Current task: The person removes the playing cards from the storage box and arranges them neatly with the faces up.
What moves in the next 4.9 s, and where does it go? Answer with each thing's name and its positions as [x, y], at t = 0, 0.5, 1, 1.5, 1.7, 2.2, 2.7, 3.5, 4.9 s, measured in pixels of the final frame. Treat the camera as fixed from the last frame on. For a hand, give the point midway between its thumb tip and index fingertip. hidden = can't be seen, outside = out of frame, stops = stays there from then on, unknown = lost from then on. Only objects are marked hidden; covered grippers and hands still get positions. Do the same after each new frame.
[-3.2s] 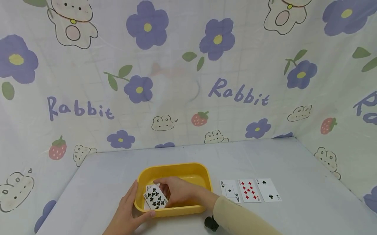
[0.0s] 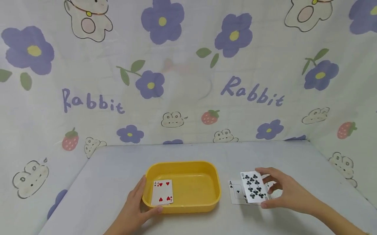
ten of clubs playing card: [254, 187] [288, 189] [300, 197] [299, 194] stops
right hand: [253, 179] [284, 182] [295, 189] [295, 186] [295, 186] [296, 184] [289, 183] [225, 177] [172, 184]

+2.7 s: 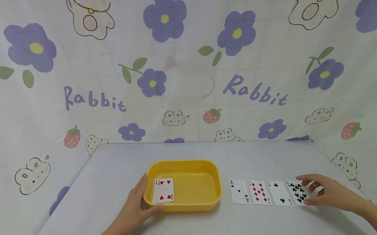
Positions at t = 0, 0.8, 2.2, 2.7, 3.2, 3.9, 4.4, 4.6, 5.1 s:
four of hearts playing card: [165, 190] [165, 190] [165, 190] [166, 190] [167, 190] [170, 187] [171, 187] [173, 184] [206, 171]
right hand: [291, 183] [226, 177] [173, 183] [172, 182] [174, 182] [175, 179] [176, 179] [178, 177] [209, 167]

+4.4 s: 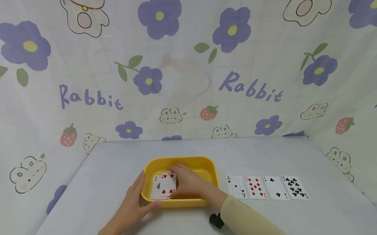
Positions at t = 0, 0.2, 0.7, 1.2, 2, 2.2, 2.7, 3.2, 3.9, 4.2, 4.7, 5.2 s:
four of hearts playing card: [168, 184] [170, 181] [202, 168] [264, 178] [305, 183] [312, 184] [315, 187] [316, 188] stops
right hand: [173, 177] [176, 174] [206, 164] [262, 172] [299, 174] [305, 176] [308, 179] [307, 180] [294, 176] [277, 173] [223, 176] [180, 181]

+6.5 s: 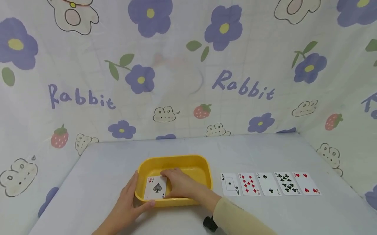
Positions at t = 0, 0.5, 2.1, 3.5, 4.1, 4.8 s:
ace of spades playing card: [157, 188] [158, 185] [278, 178] [328, 183] stops
right hand: [167, 180] [167, 177] [278, 171] [322, 177] [315, 175] [276, 169]

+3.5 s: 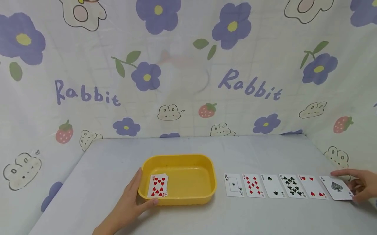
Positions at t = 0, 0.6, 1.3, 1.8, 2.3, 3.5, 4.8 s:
right hand: [328, 180] [321, 178] [282, 171] [223, 167] [172, 174] [169, 178] [169, 176]

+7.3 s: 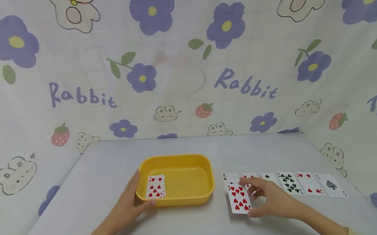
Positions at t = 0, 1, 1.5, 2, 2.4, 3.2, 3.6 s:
ten of hearts playing card: [239, 199] [239, 211] [239, 213] [240, 215] [240, 215] hidden hidden
right hand: [240, 189] [239, 200] [238, 201] [233, 194] [202, 179] [164, 178] [167, 179]

